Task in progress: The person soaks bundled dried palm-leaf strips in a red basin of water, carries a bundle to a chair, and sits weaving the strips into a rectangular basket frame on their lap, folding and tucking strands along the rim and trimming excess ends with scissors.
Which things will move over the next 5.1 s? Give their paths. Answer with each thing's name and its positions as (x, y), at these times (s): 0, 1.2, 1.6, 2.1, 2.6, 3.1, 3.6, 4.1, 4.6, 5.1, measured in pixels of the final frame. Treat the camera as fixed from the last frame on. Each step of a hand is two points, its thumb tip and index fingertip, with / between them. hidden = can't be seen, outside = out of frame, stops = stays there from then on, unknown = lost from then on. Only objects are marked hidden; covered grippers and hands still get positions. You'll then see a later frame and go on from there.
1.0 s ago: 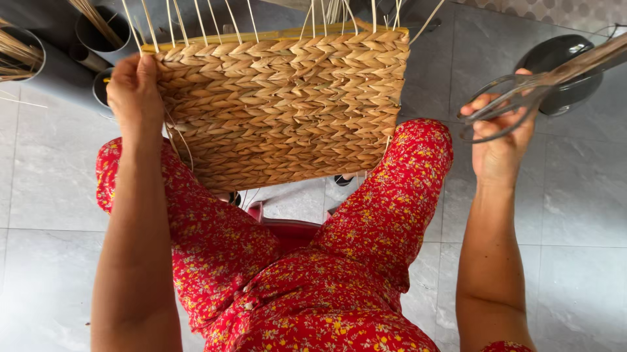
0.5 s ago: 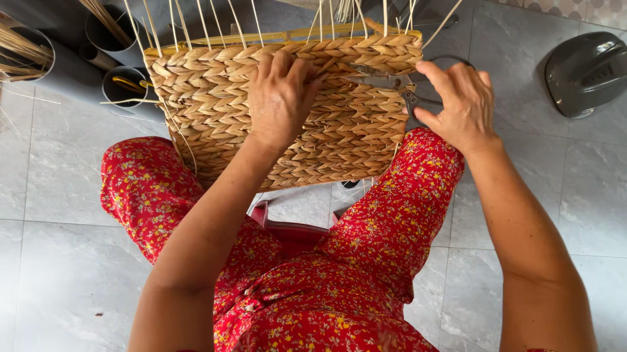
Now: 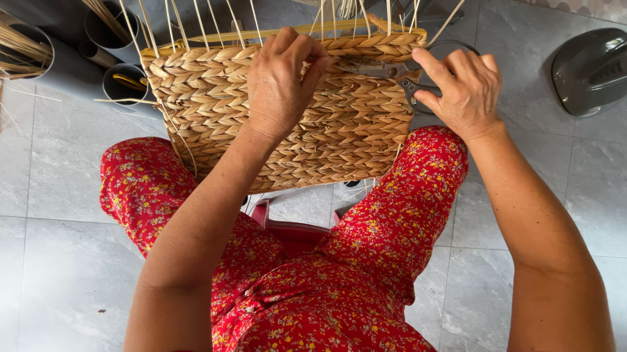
woven rectangular basket: (284, 110) (285, 110) (284, 109) (284, 109) (283, 110) (282, 109) (284, 112) (284, 112) (287, 111) (297, 140)
large metal scissors: (404, 73) (404, 84) (389, 82) (386, 86) (376, 84) (373, 83) (379, 87) (444, 62) (423, 70) (497, 77)
left hand: (326, 57)/(314, 58) (306, 83)/(296, 74) (316, 83)/(307, 82) (306, 57)/(298, 66) (299, 85)/(290, 83) (300, 75)/(294, 81) (266, 86)/(260, 92) (236, 127)/(231, 122) (186, 131)/(149, 109) (95, 151)/(100, 137)
right hand: (418, 96)/(417, 55) (416, 111)/(419, 69) (406, 105)/(400, 65) (400, 107)/(397, 74) (394, 109)/(388, 68) (392, 107)/(383, 67) (385, 106)/(392, 78) (421, 79)/(443, 61) (408, 85)/(418, 73) (472, 103)/(493, 83)

